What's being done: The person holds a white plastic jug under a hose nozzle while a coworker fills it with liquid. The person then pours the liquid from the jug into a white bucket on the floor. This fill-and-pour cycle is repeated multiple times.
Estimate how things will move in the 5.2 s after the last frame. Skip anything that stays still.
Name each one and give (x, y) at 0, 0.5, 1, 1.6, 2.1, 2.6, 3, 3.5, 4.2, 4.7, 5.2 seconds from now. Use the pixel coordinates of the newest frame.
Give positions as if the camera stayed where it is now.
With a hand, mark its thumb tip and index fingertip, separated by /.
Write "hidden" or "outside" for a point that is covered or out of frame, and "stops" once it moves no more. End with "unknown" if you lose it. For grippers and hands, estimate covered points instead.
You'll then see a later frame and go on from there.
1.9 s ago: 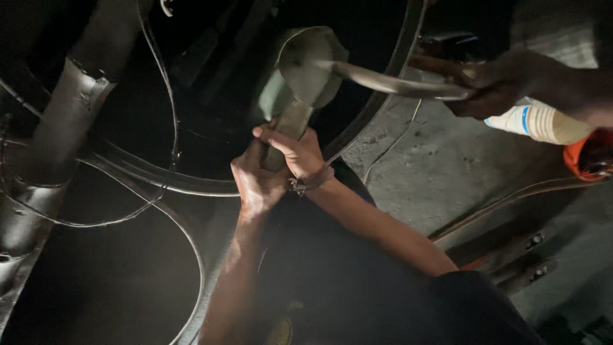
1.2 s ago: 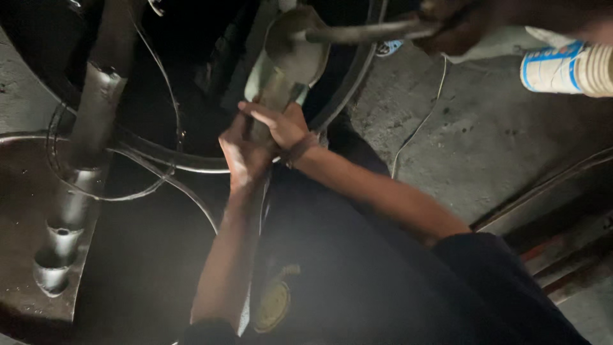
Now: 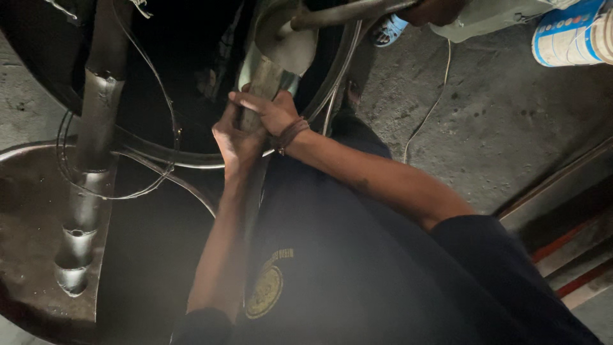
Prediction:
white plastic jug with cut-open top: (274, 59) (270, 57) (263, 62) (263, 63) (268, 61) (267, 60) (268, 63) (268, 61) (275, 60) (271, 62) (262, 70)
left hand: (270, 112)/(244, 85) (264, 109)/(250, 92) (262, 111)/(246, 87) (261, 108)/(249, 93) (261, 105)/(252, 97) (266, 106)/(251, 94) (268, 111)/(251, 90) (267, 108)/(253, 95) (271, 110)/(257, 89) (270, 108)/(256, 93) (274, 114)/(255, 98)
right hand: (236, 96)/(240, 101) (241, 91)/(244, 90) (240, 92)/(243, 92) (236, 89)/(241, 90) (238, 90)/(242, 88) (242, 91)/(243, 96) (243, 90)/(249, 89) (242, 87)/(246, 88) (247, 90)/(250, 91) stops

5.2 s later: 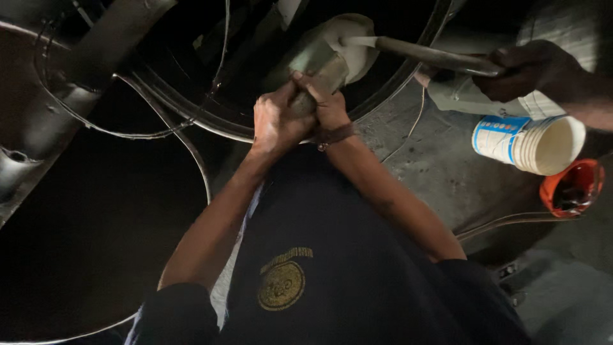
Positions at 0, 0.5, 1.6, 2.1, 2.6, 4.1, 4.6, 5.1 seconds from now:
white plastic jug with cut-open top: (324, 63) (325, 67) (333, 73) (340, 55) (339, 55) (340, 52) (336, 48) (334, 34)
left hand: (315, 108)/(303, 85) (314, 112)/(305, 89) (319, 103)/(314, 83) (324, 99)/(313, 76) (320, 94)/(313, 85) (329, 96)/(318, 85) (327, 99)/(314, 88) (346, 97)/(319, 52)
right hand: (301, 75)/(299, 76) (306, 75)/(302, 79) (307, 86)/(307, 78) (306, 73)/(309, 68) (305, 72)/(308, 70) (314, 75)/(314, 70) (308, 73)/(309, 68) (315, 68)/(318, 60)

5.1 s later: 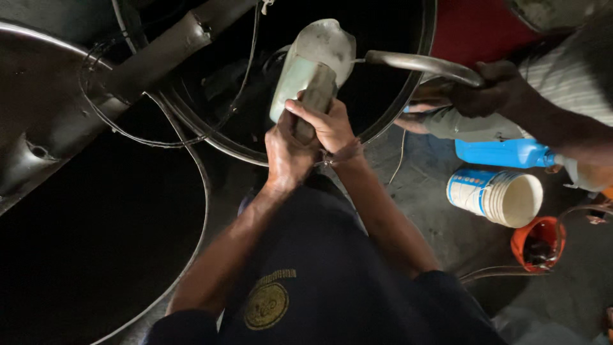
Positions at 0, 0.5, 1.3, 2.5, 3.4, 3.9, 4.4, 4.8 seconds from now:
white plastic jug with cut-open top: (310, 79) (304, 81) (366, 90) (344, 164) (378, 153) (458, 230) (454, 296) (479, 280)
left hand: (320, 132)/(297, 93) (331, 134)/(296, 92) (234, 127)/(223, 102) (376, 173)/(397, 146) (421, 154)/(446, 147) (522, 215)/(526, 207) unknown
right hand: (293, 106)/(297, 99) (297, 106)/(300, 98) (430, 115)/(423, 88) (375, 261)/(361, 190) (362, 240)/(390, 211) (409, 270)/(419, 263) (451, 342)/(458, 338) (455, 334)/(459, 320)

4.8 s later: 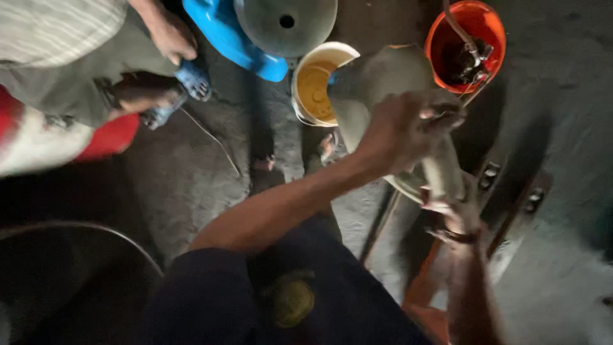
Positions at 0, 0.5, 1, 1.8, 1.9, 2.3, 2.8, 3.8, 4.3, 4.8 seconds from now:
white plastic jug with cut-open top: (402, 129) (423, 117) (433, 102) (426, 89) (424, 89) (422, 90) (422, 84) (423, 72) (425, 68) (425, 67)
left hand: (454, 125)/(462, 114) (402, 82)/(398, 73) (328, 63)/(326, 58) (341, 68)/(332, 59) (341, 67)/(332, 60) (348, 69)/(340, 58) (348, 67)/(341, 57) (353, 67)/(345, 59) stops
right hand: (444, 203)/(446, 173) (454, 172)/(470, 146) (481, 151)/(479, 134) (486, 129)/(478, 127) (485, 127)/(479, 127) (484, 113)/(480, 124) (498, 79)/(490, 103) (490, 43)/(485, 70) (487, 28)/(482, 54) (478, 17)/(471, 45)

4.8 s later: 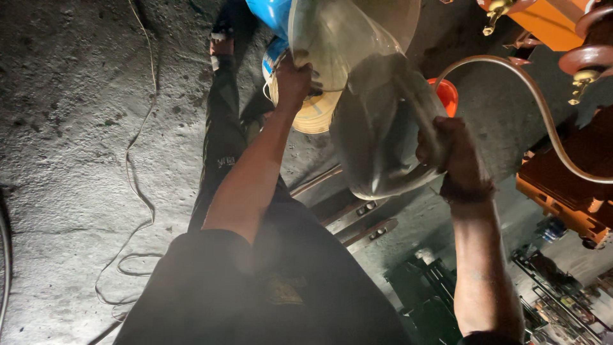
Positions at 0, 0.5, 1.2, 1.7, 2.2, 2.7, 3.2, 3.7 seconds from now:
left hand: (309, 65)/(306, 50) (312, 69)/(306, 52) (315, 71)/(311, 56) (313, 70)/(305, 54) (315, 75)/(310, 62) (314, 74)/(308, 59) (317, 78)/(313, 69) (315, 78)/(312, 65)
right hand: (443, 119)/(426, 133) (449, 110)/(431, 128) (446, 101)/(431, 114) (446, 93)/(430, 106) (444, 83)/(427, 95) (446, 80)/(426, 81) (450, 69)/(424, 77) (450, 52)/(426, 65)

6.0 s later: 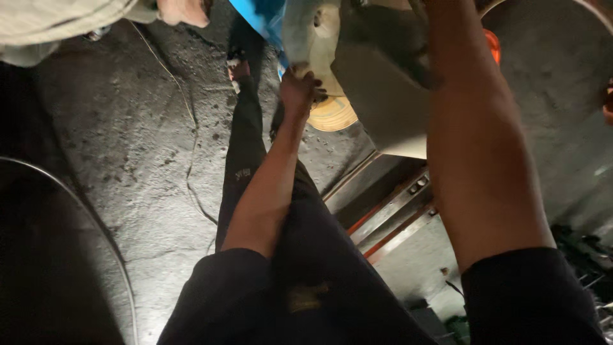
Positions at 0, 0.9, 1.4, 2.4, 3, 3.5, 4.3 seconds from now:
white plastic jug with cut-open top: (388, 81) (423, 142) (252, 230) hidden outside outside outside
left hand: (312, 74)/(306, 63) (285, 72)/(277, 65) (219, 285)/(232, 268) outside outside outside outside
right hand: outside (434, 176)/(434, 153) (317, 283)/(315, 239) outside outside outside outside

